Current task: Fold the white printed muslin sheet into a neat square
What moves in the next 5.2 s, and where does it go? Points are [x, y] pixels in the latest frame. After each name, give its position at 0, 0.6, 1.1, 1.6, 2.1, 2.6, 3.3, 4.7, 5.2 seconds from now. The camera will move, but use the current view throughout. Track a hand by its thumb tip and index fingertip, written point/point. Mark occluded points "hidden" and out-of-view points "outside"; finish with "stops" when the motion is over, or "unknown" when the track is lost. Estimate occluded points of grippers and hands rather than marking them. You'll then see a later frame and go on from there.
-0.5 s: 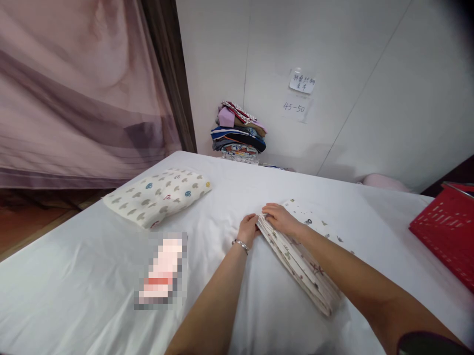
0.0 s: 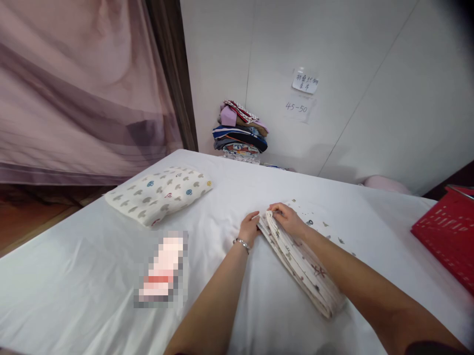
left hand: [261, 215]/[260, 213] [262, 218]/[263, 215] [262, 219]/[265, 218] [255, 218]/[256, 219] [257, 221]/[255, 225] [257, 226]/[256, 229] [255, 222]/[256, 224] stops
right hand: [275, 215]/[270, 214] [272, 215]/[266, 215] [271, 216]/[265, 216] [267, 218]/[260, 219] [267, 218]/[260, 219] [266, 220]/[257, 218] [270, 219]/[257, 214] [266, 220]/[256, 217] [260, 220]/[252, 215]

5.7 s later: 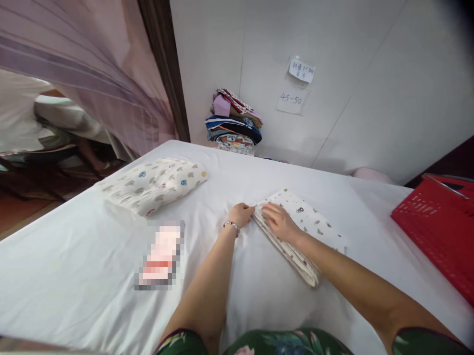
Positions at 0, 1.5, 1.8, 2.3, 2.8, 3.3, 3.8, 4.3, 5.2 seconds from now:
right hand: [268, 220]/[260, 213] [299, 243]/[294, 242] [297, 246]/[292, 250] [295, 244]/[293, 248] [291, 250]/[288, 251] [287, 252]/[284, 238] [288, 243]/[287, 245] [293, 248]/[284, 245] [290, 248]/[283, 242]

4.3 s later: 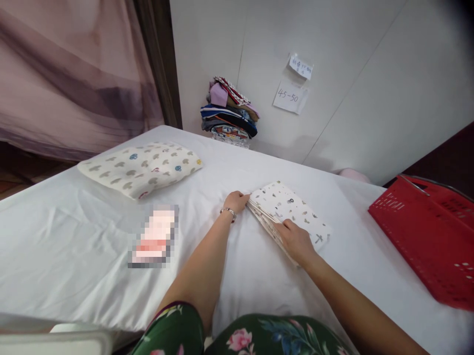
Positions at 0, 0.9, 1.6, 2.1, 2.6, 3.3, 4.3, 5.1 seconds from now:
right hand: [284, 233]/[275, 231] [281, 233]/[274, 228] [277, 233]/[277, 233] [281, 232]/[278, 230] [281, 234]/[278, 231] [279, 235]/[276, 232] [275, 236]/[271, 232] [285, 232]/[276, 216]

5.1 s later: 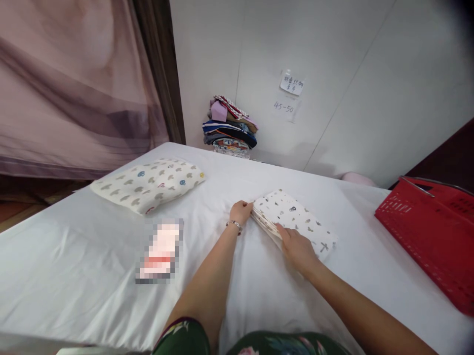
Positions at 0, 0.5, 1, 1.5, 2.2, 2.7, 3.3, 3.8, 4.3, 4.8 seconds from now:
left hand: [251, 204]/[251, 209] [250, 206]/[249, 210] [251, 203]/[246, 204] [261, 219]/[265, 219] [260, 221]/[261, 223] [257, 223]/[261, 222] [269, 217]/[268, 207] stops
right hand: [289, 242]/[279, 225] [285, 247]/[273, 232] [285, 246]/[276, 229] [283, 246]/[273, 231] [284, 246]/[272, 232] [283, 245]/[271, 233] [282, 249]/[270, 235] [288, 278]/[280, 258] [338, 244]/[337, 230] [338, 236]/[329, 227]

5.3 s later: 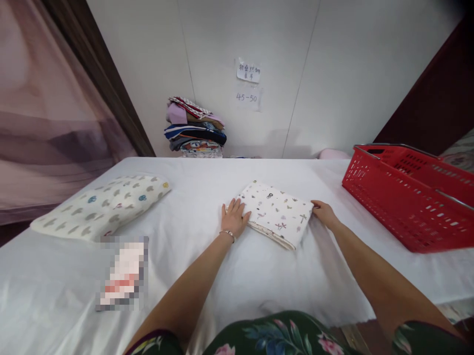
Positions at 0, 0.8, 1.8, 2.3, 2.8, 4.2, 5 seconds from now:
white printed muslin sheet: [274, 212] [270, 210] [269, 210] [271, 211] [270, 210] [271, 213] [243, 195]
left hand: [248, 213]/[246, 205] [246, 218]/[251, 215] [242, 223]/[249, 219] [241, 218]/[246, 214] [243, 214]/[244, 215] [247, 199]/[240, 198] [220, 190]/[210, 190]
right hand: [313, 209]/[308, 202] [262, 227]/[261, 227] [264, 233]/[258, 225] [273, 237]/[259, 222] [271, 239]/[266, 224] [306, 219]/[313, 215] [273, 198]/[282, 188]

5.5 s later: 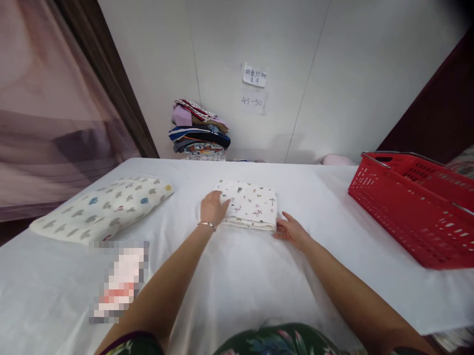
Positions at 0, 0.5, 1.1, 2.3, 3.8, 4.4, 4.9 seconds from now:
left hand: [230, 202]/[224, 196] [267, 225]/[270, 220] [265, 228]/[269, 219] [266, 230]/[265, 234] [234, 221]/[236, 218] stops
right hand: [277, 219]/[283, 212] [276, 228]/[282, 215] [277, 231]/[282, 216] [277, 233]/[272, 228] [251, 222]/[250, 224] [255, 220]/[249, 221] [255, 224]/[253, 225]

